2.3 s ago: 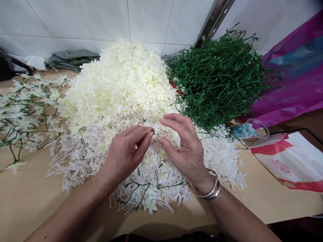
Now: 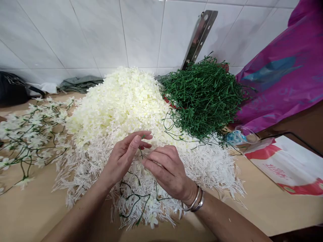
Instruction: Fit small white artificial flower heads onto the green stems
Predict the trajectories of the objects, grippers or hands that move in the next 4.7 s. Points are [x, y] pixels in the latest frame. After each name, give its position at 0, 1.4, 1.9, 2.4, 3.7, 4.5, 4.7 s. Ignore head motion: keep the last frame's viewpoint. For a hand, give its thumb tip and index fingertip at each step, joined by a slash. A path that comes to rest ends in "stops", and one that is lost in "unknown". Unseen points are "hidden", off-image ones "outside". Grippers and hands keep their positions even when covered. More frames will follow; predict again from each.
forked green stem: [141, 151] [138, 159] [133, 154] [135, 152] [137, 155] [141, 157] [142, 156]
small white flower head: hidden [152, 143] [139, 136] [142, 136] [146, 138] [152, 144] [152, 143]
left hand: [141, 135]/[152, 136] [153, 146]/[152, 139] [142, 138]/[137, 140] [145, 138]/[141, 139] [149, 140]/[146, 139] [153, 143]/[154, 143] [151, 144]/[154, 142]
right hand: [149, 165]/[138, 168] [156, 144]/[157, 144] [162, 144]/[159, 145] [164, 139]/[164, 143] [158, 140]/[161, 138] [156, 143]/[153, 143] [155, 144]/[156, 147]

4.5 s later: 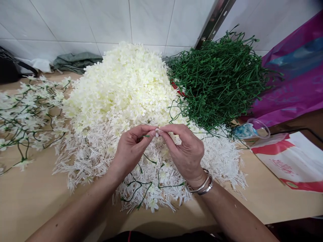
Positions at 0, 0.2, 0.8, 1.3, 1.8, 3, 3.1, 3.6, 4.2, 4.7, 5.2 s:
forked green stem: [144, 146] [145, 144] [148, 144] [142, 138] [150, 143] [146, 147] [146, 147] [145, 150] [145, 154] [148, 149] [132, 127]
small white flower head: [157, 132] [157, 132] [159, 132] [163, 130] [162, 132] [163, 134] [163, 134] [161, 137] [158, 138] [162, 134] [129, 113]
left hand: [158, 132]/[159, 132] [156, 133]/[158, 130] [155, 136]/[160, 133] [147, 130]/[150, 124] [161, 139]/[164, 140] [155, 134]/[156, 134] [155, 134]/[156, 135] [156, 137]/[157, 139] [157, 139]/[157, 142] [157, 137]/[158, 135] [136, 119]/[130, 121]
right hand: [161, 132]/[158, 131] [160, 133]/[161, 136] [159, 133]/[163, 135] [165, 131]/[165, 134] [165, 131]/[163, 132] [161, 132]/[162, 133] [161, 133]/[161, 134] [157, 136]/[160, 137] [155, 140]/[157, 139] [164, 134]/[162, 132] [172, 124]/[171, 125]

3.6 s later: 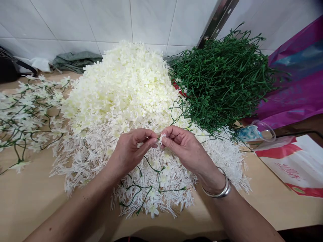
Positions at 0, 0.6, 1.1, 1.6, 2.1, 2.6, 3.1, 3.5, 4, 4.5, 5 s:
forked green stem: [145, 153] [145, 157] [148, 152] [131, 129] [135, 136] [140, 142] [134, 132] [137, 131] [139, 133] [148, 143] [149, 143]
small white flower head: [161, 139] [159, 140] [163, 137] [128, 115] hidden hidden hidden hidden hidden hidden hidden
small white flower head: hidden hidden hidden hidden [170, 126] [155, 133] [146, 128] [147, 129] [149, 129] [156, 134] [155, 131]
left hand: [157, 139]/[157, 141] [157, 141]/[158, 144] [158, 139]/[158, 137] [136, 120]/[130, 123] [133, 122]/[142, 125] [155, 134]/[158, 129] [148, 126]/[144, 128] [149, 127]/[144, 128] [151, 128]/[146, 130] [158, 134]/[157, 134] [156, 132]/[155, 131]
right hand: [158, 138]/[161, 139] [155, 142]/[158, 141] [165, 136]/[163, 134] [174, 126]/[172, 127] [173, 127]/[172, 125] [157, 137]/[158, 137] [164, 143]/[158, 146] [165, 134]/[163, 123] [161, 133]/[163, 130] [161, 133]/[159, 135] [158, 135]/[154, 135]

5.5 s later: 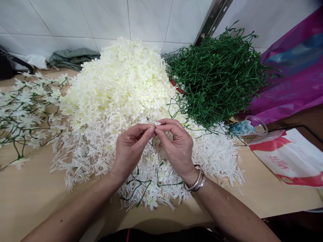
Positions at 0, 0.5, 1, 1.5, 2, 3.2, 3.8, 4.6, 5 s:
forked green stem: [150, 139] [152, 137] [143, 123] [144, 129] [147, 134] [151, 129] [154, 133] [153, 135] [152, 139]
small white flower head: [156, 126] [160, 127] [172, 120] [160, 131] [161, 129] [171, 125] [178, 119] [167, 134] [164, 136]
left hand: [157, 130]/[157, 127] [154, 130]/[158, 126] [136, 119]/[143, 116] [139, 119]/[144, 116] [142, 124]/[149, 121] [154, 134]/[156, 130] [157, 131]/[158, 134] [154, 135]/[160, 133] [157, 138]/[159, 137]
right hand: [157, 128]/[155, 131] [159, 127]/[163, 129] [170, 118]/[172, 122] [156, 130]/[159, 132] [158, 128]/[161, 131] [169, 124]/[170, 125] [177, 119]/[178, 119] [166, 133]/[165, 133] [162, 136]/[163, 138]

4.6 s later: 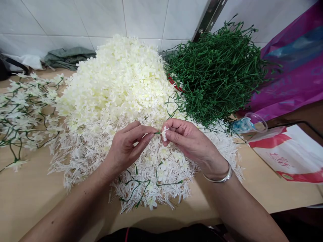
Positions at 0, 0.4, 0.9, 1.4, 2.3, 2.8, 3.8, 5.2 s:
forked green stem: [150, 135] [150, 139] [147, 140] [147, 140] [146, 138] [147, 137] [147, 139] [144, 136]
small white flower head: [165, 133] [162, 136] [157, 135] [156, 134] [157, 133] [157, 133] [156, 136] [156, 132]
left hand: [152, 134]/[158, 132] [155, 138]/[157, 137] [155, 137]/[157, 140] [155, 137]/[156, 139] [154, 135]/[156, 141] [154, 135]/[155, 141] [155, 138]/[156, 141] [152, 134]/[153, 139]
right hand: [163, 133]/[163, 133] [159, 135]/[161, 138] [155, 134]/[157, 138] [155, 133]/[155, 136] [155, 132]/[156, 134] [156, 132]/[159, 135] [154, 136]/[156, 137] [155, 132]/[157, 133]

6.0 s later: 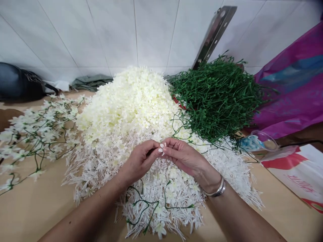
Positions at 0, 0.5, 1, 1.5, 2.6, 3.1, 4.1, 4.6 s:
forked green stem: [150, 152] [124, 127] hidden hidden hidden hidden hidden hidden
small white flower head: [162, 149] [109, 103] hidden hidden hidden hidden hidden hidden
forked green stem: hidden hidden hidden hidden [143, 117] [143, 116] [152, 122] [142, 122]
small white flower head: hidden hidden hidden hidden hidden hidden [164, 121] [140, 108]
left hand: [162, 149]/[162, 155] [106, 105]/[109, 107] [132, 126]/[131, 112] [155, 148]/[161, 143] [144, 115]/[143, 115] [143, 114]/[139, 114] [162, 121]/[157, 121] [147, 106]/[143, 110]
right hand: [163, 148]/[164, 147] [188, 138]/[177, 137] [166, 144]/[165, 146] [180, 123]/[177, 112] [191, 107]/[186, 111] [169, 131]/[164, 138] [170, 120]/[165, 116] [156, 131]/[144, 117]

